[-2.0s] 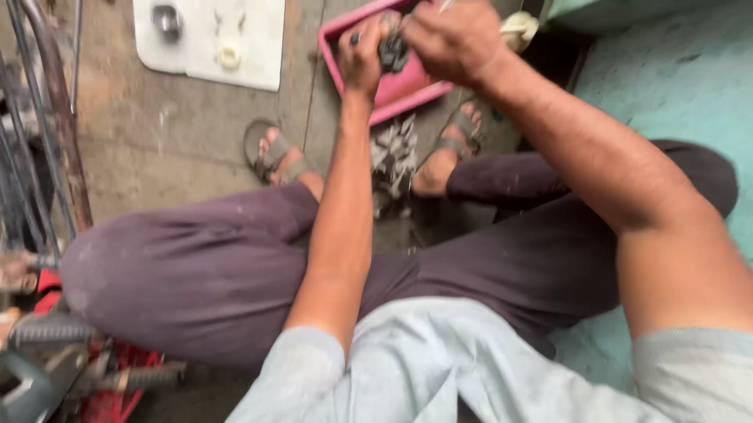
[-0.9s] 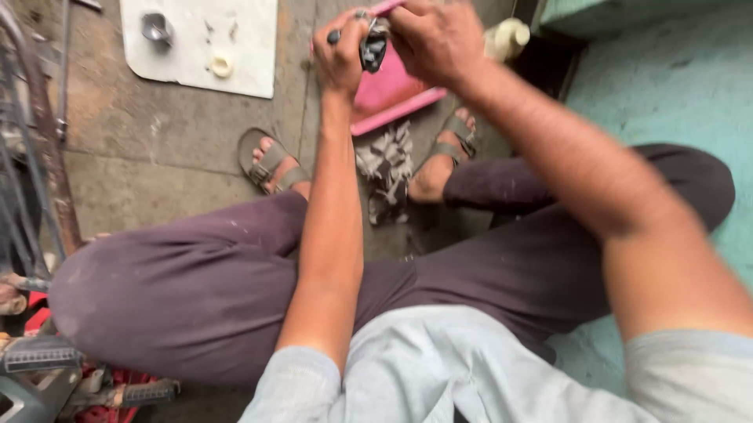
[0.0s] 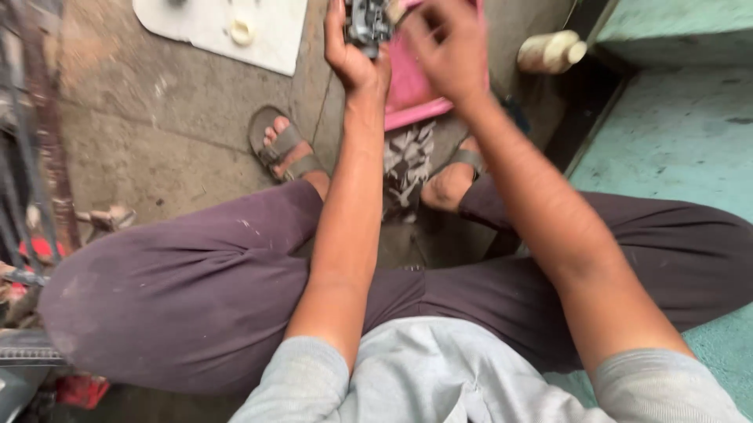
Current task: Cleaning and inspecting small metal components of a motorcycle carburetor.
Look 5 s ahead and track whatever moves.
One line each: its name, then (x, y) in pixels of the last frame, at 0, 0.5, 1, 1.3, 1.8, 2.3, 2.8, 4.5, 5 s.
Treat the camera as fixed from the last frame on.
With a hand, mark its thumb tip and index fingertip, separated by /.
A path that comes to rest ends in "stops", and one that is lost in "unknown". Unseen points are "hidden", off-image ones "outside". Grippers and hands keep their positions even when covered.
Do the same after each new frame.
grey metal carburetor body: (367, 21) (376, 13) (372, 0) (364, 4) (365, 16) (382, 5) outside (413, 46) (414, 40)
cream-handled cleaning brush: (412, 14) (416, 18) (412, 13) (400, 45) (438, 73) (437, 11) (431, 11) (501, 3) (516, 1)
left hand: (335, 4)/outside (335, 3)/outside outside outside (329, 3)/outside outside outside outside outside
right hand: (408, 20)/(418, 22) (401, 32)/(417, 42) (402, 28)/(416, 38) (407, 28)/(424, 39) (389, 80)/(399, 74) (438, 36)/(435, 12) (421, 25)/(429, 17) (437, 36)/(442, 31) (471, 26)/(463, 19)

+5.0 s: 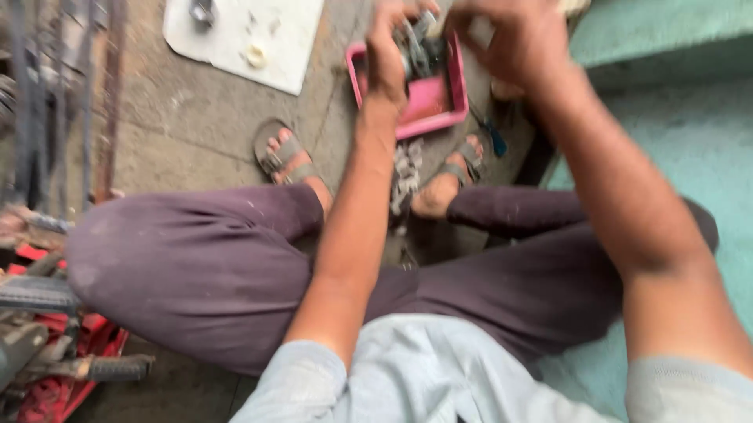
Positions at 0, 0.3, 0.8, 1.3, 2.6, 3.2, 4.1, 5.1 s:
grey metal carburetor body: (418, 49) (403, 57) (355, 59) (371, 59) (382, 63) (380, 73) (369, 71) (395, 68)
cream-handled cleaning brush: (506, 14) (452, 38) (404, 59) (417, 44) (440, 60) (436, 56) (425, 82) (450, 22)
left hand: (393, 6)/(423, 11) (376, 21)/(402, 28) (329, 31)/(347, 33) (344, 40)/(354, 38) (364, 42)/(373, 50) (374, 46)/(374, 59) (344, 55)/(357, 59) (386, 24)/(395, 49)

